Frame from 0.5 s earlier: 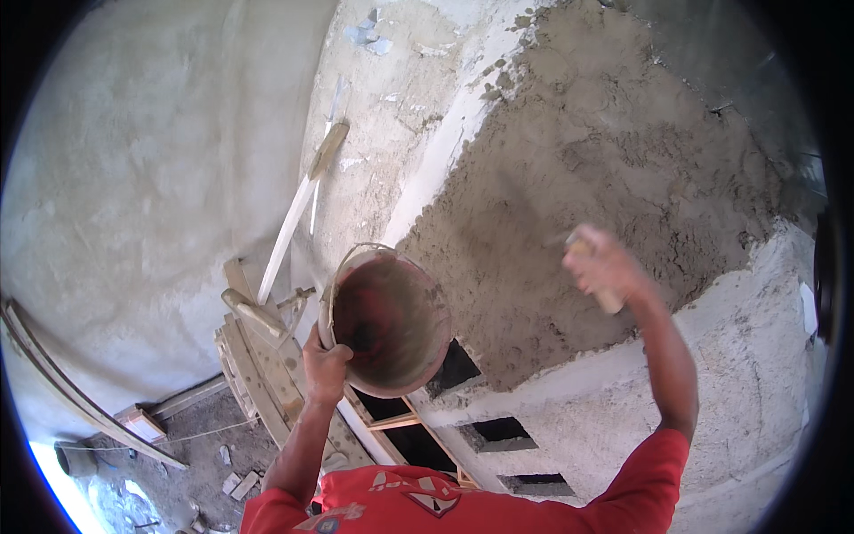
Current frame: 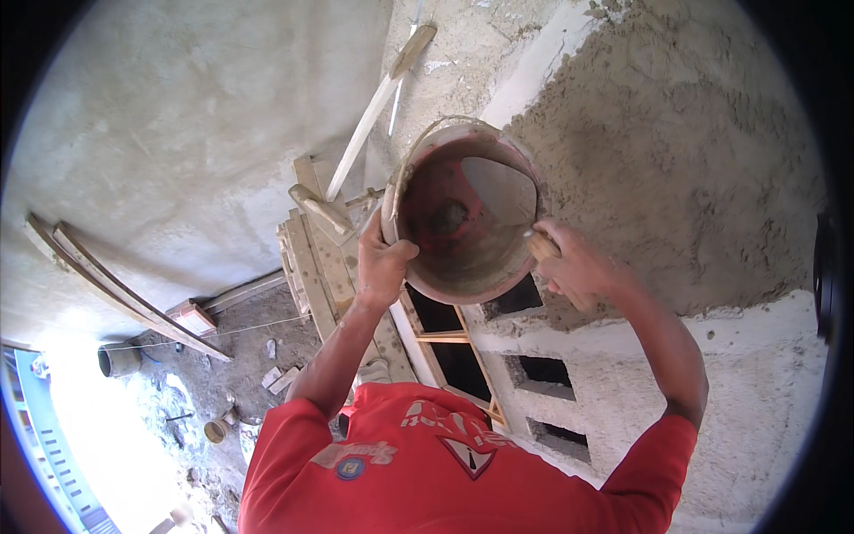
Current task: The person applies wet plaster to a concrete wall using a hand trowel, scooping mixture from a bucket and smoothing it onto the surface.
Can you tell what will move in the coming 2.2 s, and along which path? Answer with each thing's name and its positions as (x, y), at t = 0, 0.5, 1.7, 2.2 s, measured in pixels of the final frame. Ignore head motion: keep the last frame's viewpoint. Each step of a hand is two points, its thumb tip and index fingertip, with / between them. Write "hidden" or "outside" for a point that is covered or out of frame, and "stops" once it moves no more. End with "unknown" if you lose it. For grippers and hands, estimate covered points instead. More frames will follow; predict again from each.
plaster-coated red bucket: (464, 214) (478, 225) (519, 257) (536, 253)
wooden-handled metal trowel: (520, 222) (514, 240) (543, 267) (542, 276)
left hand: (410, 247)/(407, 203) (418, 246)/(420, 206) (475, 295)/(476, 236) (502, 297)/(523, 244)
right hand: (545, 263)/(536, 237) (549, 274)/(530, 250) (550, 305)/(544, 290) (548, 305)/(547, 289)

